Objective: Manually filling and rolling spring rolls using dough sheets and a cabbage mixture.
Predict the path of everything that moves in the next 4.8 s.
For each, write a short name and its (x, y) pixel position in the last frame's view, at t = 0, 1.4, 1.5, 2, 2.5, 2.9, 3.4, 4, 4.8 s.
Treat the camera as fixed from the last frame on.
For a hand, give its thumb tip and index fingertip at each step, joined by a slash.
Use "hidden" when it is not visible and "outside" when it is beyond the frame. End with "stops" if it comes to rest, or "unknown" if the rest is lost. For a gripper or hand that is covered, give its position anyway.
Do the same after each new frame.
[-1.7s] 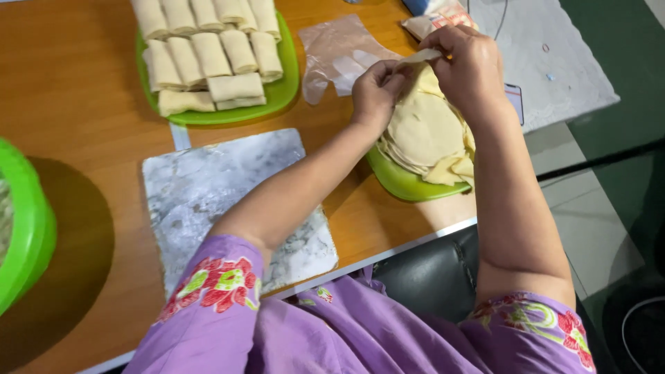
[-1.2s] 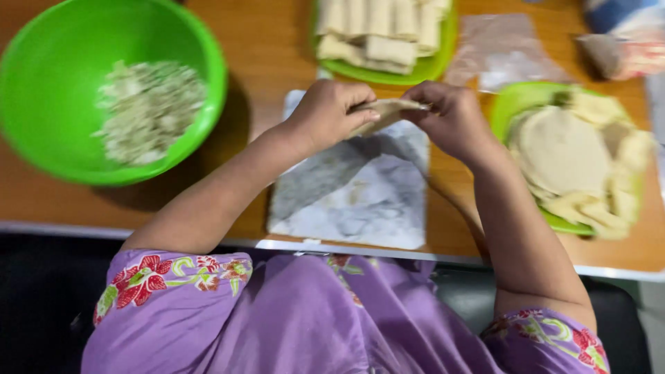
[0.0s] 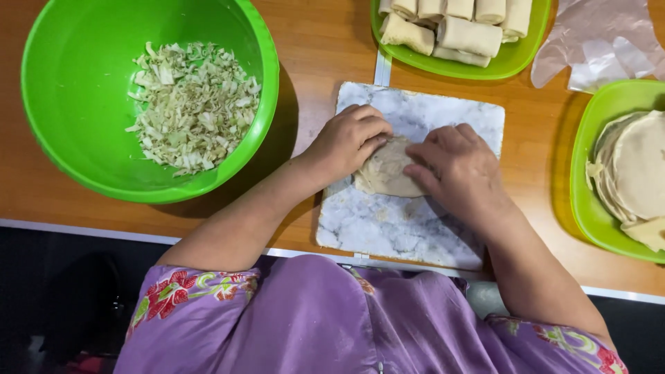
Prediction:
thin round dough sheet: (393, 168) (395, 157) (394, 157) (393, 157) (392, 160) (392, 155) (389, 154) (383, 157) (381, 159)
left hand: (383, 143)/(388, 133) (384, 138)/(392, 114) (384, 152)/(388, 130) (384, 162)/(384, 150) (389, 161)/(397, 140) (387, 158)/(391, 145) (380, 152)/(382, 141) (370, 145)/(382, 139) (376, 134)/(386, 127)
right hand: (410, 169)/(411, 151) (415, 149)/(417, 138) (413, 151)/(415, 140) (406, 159)/(409, 146) (406, 161)/(409, 145) (403, 158)/(405, 136) (401, 159)/(400, 138) stops

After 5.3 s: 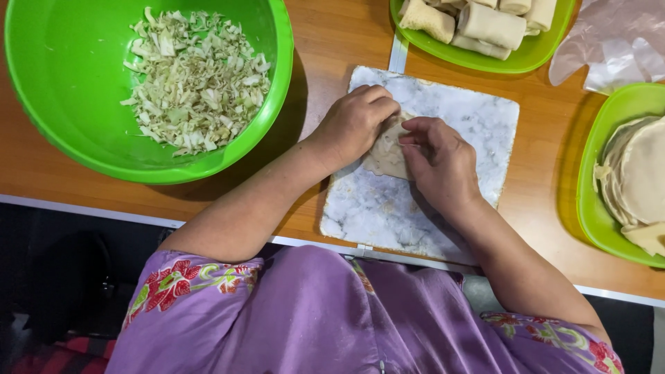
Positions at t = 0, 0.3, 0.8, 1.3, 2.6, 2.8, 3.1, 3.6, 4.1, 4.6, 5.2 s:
thin round dough sheet: (391, 148) (391, 149) (387, 146) (394, 147) (414, 148) (414, 153) (419, 156) (421, 158) (422, 158) (405, 158) (400, 156)
left hand: (386, 119)/(394, 112) (390, 139)/(394, 123) (382, 127)/(395, 115) (387, 143)/(389, 131) (397, 165)/(404, 151) (401, 166)/(416, 144) (403, 166)/(406, 158) (399, 165)/(406, 164) (393, 171)/(393, 170) (401, 158)/(395, 130) (398, 166)/(388, 151)
right hand: (407, 148)/(409, 127) (406, 149)/(410, 126) (401, 151)/(405, 127) (410, 152)/(416, 118) (444, 120)/(443, 103) (419, 118)/(417, 93) (402, 122)/(398, 108) (399, 128)/(394, 112) (423, 150)/(426, 126) (429, 142)/(430, 131) (418, 159)/(419, 144)

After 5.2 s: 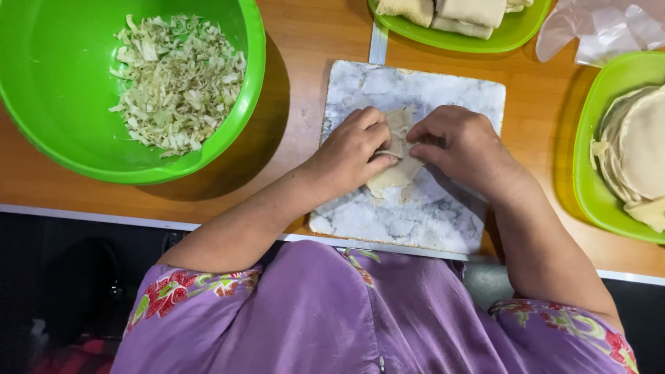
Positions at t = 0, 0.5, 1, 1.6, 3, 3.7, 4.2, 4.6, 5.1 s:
left hand: (394, 163)/(383, 148) (391, 151)/(379, 145) (389, 146)/(379, 140) (385, 142)/(379, 138) (386, 143)/(381, 134) (381, 139)/(388, 133) (377, 144)/(392, 141) (394, 146)/(389, 136) (388, 135)/(388, 119)
right hand: (414, 155)/(414, 139) (411, 160)/(419, 141) (419, 142)/(421, 135) (400, 162)/(399, 150) (425, 154)/(400, 146) (413, 159)/(420, 143) (421, 135)/(424, 128) (426, 119)/(427, 107) (404, 130)/(405, 114)

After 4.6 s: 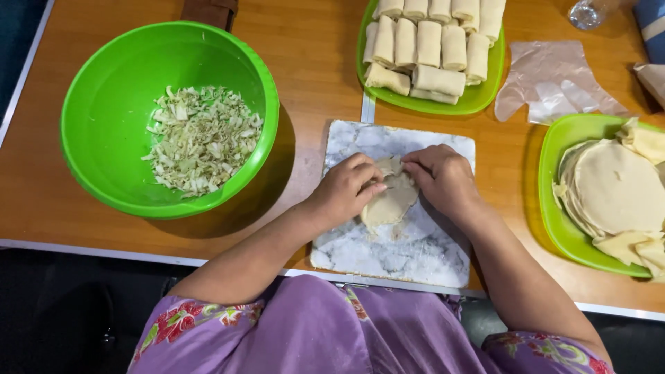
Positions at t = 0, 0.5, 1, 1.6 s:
left hand: (382, 189)/(377, 181) (377, 180)/(376, 167) stops
right hand: (408, 167)/(408, 158) (390, 176)/(389, 163) (392, 171)/(391, 157) (385, 161)/(387, 151)

